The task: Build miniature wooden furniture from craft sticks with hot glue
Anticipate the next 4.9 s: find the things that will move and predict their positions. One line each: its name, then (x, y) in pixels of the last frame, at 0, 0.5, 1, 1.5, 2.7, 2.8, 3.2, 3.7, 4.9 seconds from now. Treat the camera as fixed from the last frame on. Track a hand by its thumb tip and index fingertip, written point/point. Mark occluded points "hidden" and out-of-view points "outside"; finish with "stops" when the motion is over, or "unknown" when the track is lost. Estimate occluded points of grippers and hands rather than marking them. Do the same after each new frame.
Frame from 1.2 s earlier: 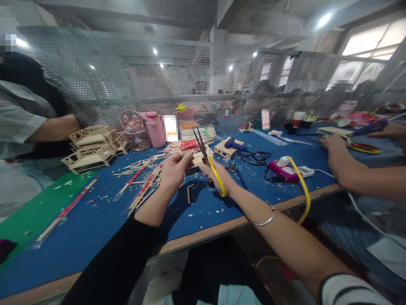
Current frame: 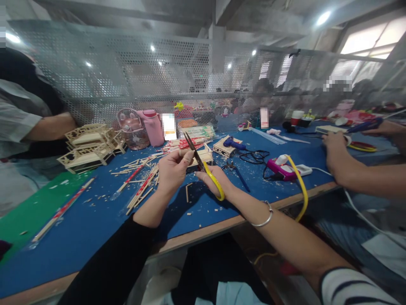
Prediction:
scissors with yellow and red handles: (204, 168) (245, 174) (249, 180) (252, 176) stops
left hand: (194, 152)/(193, 156) (188, 151)/(188, 157) (194, 157)/(192, 170) (194, 154)/(194, 164) (175, 152)/(179, 153) (171, 150)/(181, 155) (200, 167)/(175, 137) (200, 164)/(175, 138) (191, 150)/(210, 158)
right hand: (195, 172)/(200, 179) (232, 176)/(244, 180) (246, 181)/(262, 184) (192, 162)/(190, 161) (197, 167)/(198, 167) (198, 168)/(199, 168) (193, 162)/(194, 163) (188, 167)/(188, 169) unknown

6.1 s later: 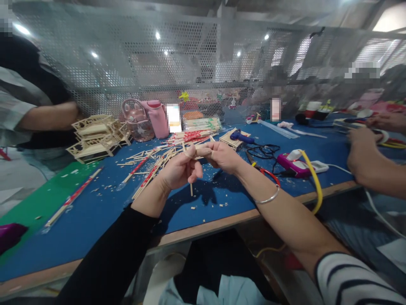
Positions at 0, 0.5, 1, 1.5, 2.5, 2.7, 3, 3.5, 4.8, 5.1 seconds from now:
left hand: (194, 143)/(210, 160) (198, 150)/(205, 167) (195, 146)/(202, 171) (172, 136)/(174, 134) (198, 154)/(194, 131) (199, 156)/(197, 134) (185, 146)/(178, 120) (188, 150)/(191, 132) (194, 156)/(192, 133) (178, 155)/(177, 134)
right hand: (197, 151)/(202, 157) (197, 158)/(203, 161) (192, 157)/(197, 160) (209, 158)/(202, 150) (199, 152)/(200, 153) stops

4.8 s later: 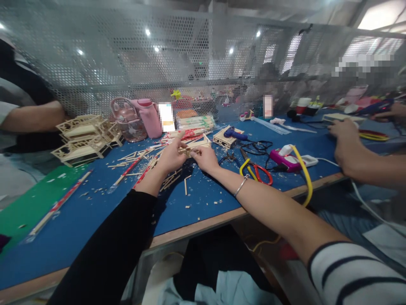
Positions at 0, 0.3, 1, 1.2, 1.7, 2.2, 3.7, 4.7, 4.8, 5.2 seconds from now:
miniature wooden bench: (195, 147) (192, 149) (195, 150) (195, 150) (195, 150) (194, 150) (196, 146) (192, 141) (190, 143) (183, 152)
left hand: (188, 155)/(185, 132) (172, 155)/(170, 133) (186, 170)/(166, 158) (191, 181)/(170, 161) (168, 166)/(157, 155) (176, 139)/(173, 126) (193, 148)/(191, 130) (187, 138)/(178, 130) unknown
right hand: (191, 153)/(190, 154) (193, 153)/(192, 154) (201, 178)/(205, 178) (200, 178)/(205, 179) (200, 178)/(204, 178) (192, 158)/(193, 159) (195, 151)/(193, 152) (198, 138)/(198, 133) (197, 139)/(197, 131) (195, 137)/(192, 138)

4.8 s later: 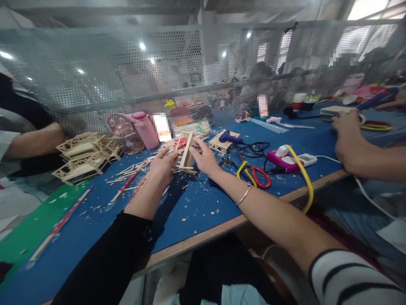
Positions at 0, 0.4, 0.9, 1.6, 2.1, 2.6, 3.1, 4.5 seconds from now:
miniature wooden bench: (185, 152) (179, 162) (179, 163) (178, 161) (178, 162) (182, 161) (191, 159) (188, 162)
right hand: (190, 148)/(191, 140) (187, 148)/(185, 148) (182, 158)/(178, 162) (182, 164)/(178, 165) (187, 160)/(184, 160) (199, 153)/(198, 154) (210, 147)/(208, 147) (191, 168)/(190, 163)

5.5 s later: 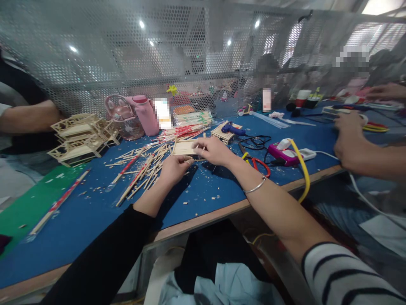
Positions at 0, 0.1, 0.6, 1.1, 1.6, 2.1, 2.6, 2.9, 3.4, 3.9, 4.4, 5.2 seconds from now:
blue-handled cutting pliers: (216, 165) (216, 165) (216, 165) (216, 165) (216, 165) (216, 165) (216, 165) (216, 165) (216, 165) (216, 165) (216, 165) (227, 153)
left hand: (195, 161)/(194, 161) (195, 160)/(194, 160) (196, 159)/(194, 158) (197, 159)/(194, 159) (196, 160)/(194, 161) (195, 161)/(194, 161) (195, 161)/(194, 162) (195, 161)/(194, 162) (196, 162)/(194, 164) (190, 160)/(191, 167) (169, 143)/(173, 149) (183, 146)/(185, 154)
right hand: (197, 151)/(194, 151) (201, 140)/(198, 139) (206, 131)/(204, 132) (206, 131)/(204, 132) (209, 130)/(208, 128) (220, 121)/(221, 118) (234, 142)/(234, 144) (236, 144)/(235, 147) (228, 148)/(228, 149) (240, 162)/(247, 160) (217, 161)/(228, 166) (226, 154)/(232, 163)

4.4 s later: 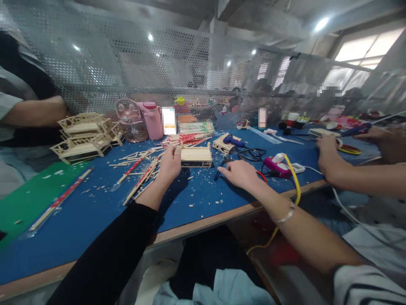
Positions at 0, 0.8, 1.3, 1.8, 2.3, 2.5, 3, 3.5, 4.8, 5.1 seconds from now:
blue-handled cutting pliers: (221, 169) (234, 161) (230, 148) (237, 153) (221, 173) (220, 174) (218, 176) (219, 173) stops
small wooden stick piece: hidden hidden (217, 165) (205, 157) (206, 157) (206, 157) (205, 158) (209, 158) (211, 159) (212, 161)
left hand: (179, 149)/(181, 154) (193, 152)/(193, 160) (220, 166)/(217, 172) (207, 155)/(209, 164) (205, 154)/(205, 166) (204, 156)/(203, 166) (204, 156)/(204, 168) (208, 159)/(208, 166) (210, 160)/(210, 168) (210, 161)/(209, 170)
right hand: (222, 168)/(230, 174) (230, 162)/(236, 170) (234, 160)/(232, 158) (230, 176)/(230, 150) (224, 197)/(217, 166) (223, 201)/(214, 168) (220, 200)/(211, 172) (215, 190)/(211, 176) (222, 196)/(210, 171) (225, 192)/(215, 167)

